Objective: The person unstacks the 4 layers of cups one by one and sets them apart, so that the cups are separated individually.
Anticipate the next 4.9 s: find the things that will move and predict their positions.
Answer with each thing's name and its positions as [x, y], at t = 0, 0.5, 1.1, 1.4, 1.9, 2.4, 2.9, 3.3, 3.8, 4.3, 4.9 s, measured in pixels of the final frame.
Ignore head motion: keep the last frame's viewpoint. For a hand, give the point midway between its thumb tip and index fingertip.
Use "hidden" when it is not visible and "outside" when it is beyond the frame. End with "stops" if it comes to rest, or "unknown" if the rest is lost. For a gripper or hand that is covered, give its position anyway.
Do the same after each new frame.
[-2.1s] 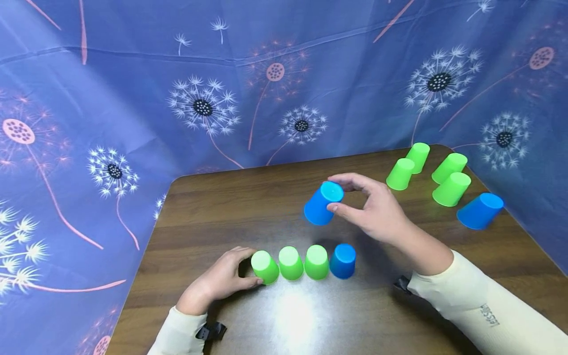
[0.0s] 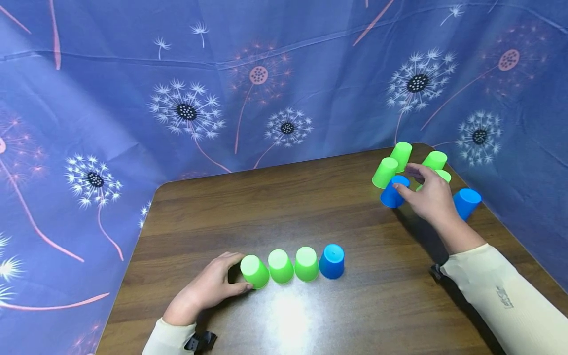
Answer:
blue plastic cup: [332, 261] [332, 261] [332, 261] [332, 261] [331, 261] [341, 251] [380, 222] [409, 214] [416, 212] stops
right hand: [409, 174] [383, 185] [346, 229] [338, 249] [334, 260] [347, 248] [391, 216] [420, 206] [429, 204] stops

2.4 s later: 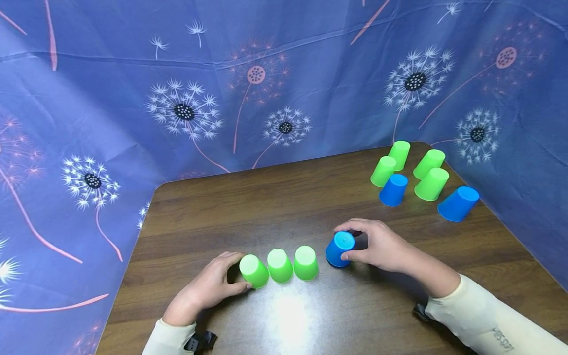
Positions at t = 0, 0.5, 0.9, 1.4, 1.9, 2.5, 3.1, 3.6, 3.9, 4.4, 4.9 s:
blue plastic cup: [340, 249] [379, 221] [407, 212] [413, 211] [414, 211] [414, 212] [399, 211] stops
right hand: [345, 247] [389, 215] [418, 205] [427, 202] [429, 202] [430, 202] [423, 196] [351, 224] [324, 240] [310, 255] [305, 260]

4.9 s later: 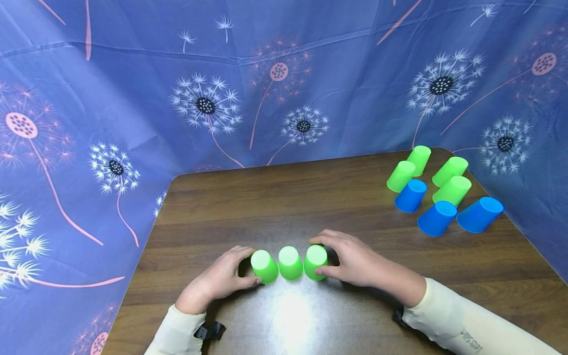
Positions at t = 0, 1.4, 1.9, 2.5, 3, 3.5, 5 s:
green plastic cup: [316, 262] [321, 249] [360, 190] [372, 181] stops
right hand: [318, 261] [327, 245] [368, 184] [380, 173] [383, 174] [384, 174] [289, 264]

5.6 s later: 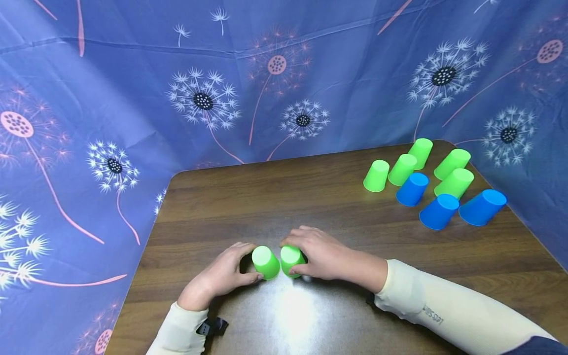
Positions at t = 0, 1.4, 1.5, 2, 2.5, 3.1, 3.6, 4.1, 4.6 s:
green plastic cup: [292, 260] [343, 214] [349, 211] [372, 199] [385, 197] [385, 200] stops
green plastic cup: [265, 262] [265, 262] [265, 262] [265, 262] [265, 262] [268, 263] [285, 234] [330, 203] [353, 196]
left hand: [267, 267] [267, 268] [267, 268] [267, 267] [268, 266] [270, 268] [287, 241] [330, 209] [353, 203]
right hand: [290, 263] [348, 212] [355, 208] [380, 195] [395, 190] [396, 195] stops

